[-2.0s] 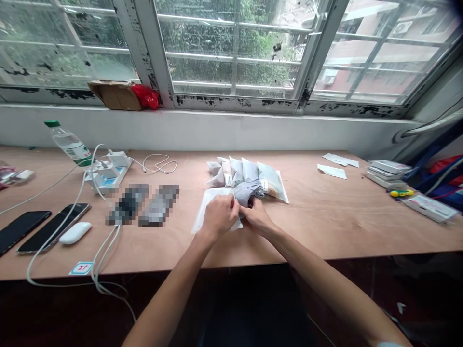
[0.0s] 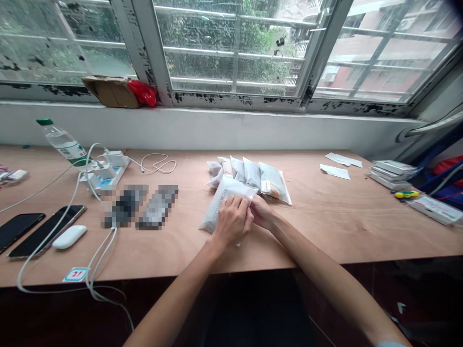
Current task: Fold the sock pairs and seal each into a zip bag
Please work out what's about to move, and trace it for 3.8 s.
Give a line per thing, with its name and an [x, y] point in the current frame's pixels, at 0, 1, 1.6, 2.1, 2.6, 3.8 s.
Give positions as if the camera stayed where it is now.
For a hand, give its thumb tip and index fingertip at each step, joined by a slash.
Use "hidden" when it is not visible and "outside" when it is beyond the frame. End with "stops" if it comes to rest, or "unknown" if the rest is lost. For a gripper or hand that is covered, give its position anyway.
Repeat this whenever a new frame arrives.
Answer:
grey socks with blue trim: [230, 203] [249, 189] [248, 188] hidden hidden [251, 198]
frosted white zip bag: [226, 203] [248, 191] [247, 190] [252, 190] [256, 187] [251, 194]
left hand: [249, 210]/[249, 212] [246, 222]/[245, 219] [247, 228]/[249, 219] [249, 211]/[253, 213] [251, 210]/[256, 213] [221, 186]/[226, 189]
right hand: [238, 197]/[239, 197] [259, 223]/[256, 215] [253, 216]/[249, 212] [259, 216]/[251, 210] [259, 210]/[250, 209] [291, 185]/[285, 183]

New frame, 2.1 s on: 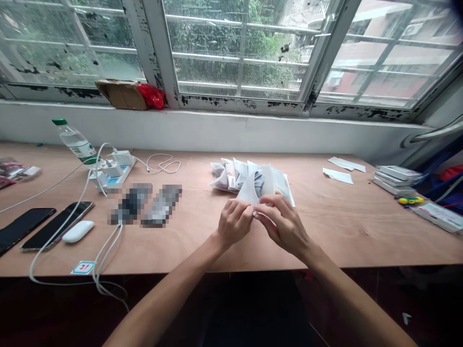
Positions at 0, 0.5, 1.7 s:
left hand: [251, 212]/[255, 213] [253, 211]/[258, 213] [225, 186]/[230, 189]
right hand: [261, 216]/[253, 211] [261, 210]/[253, 210] [293, 187]/[288, 185]

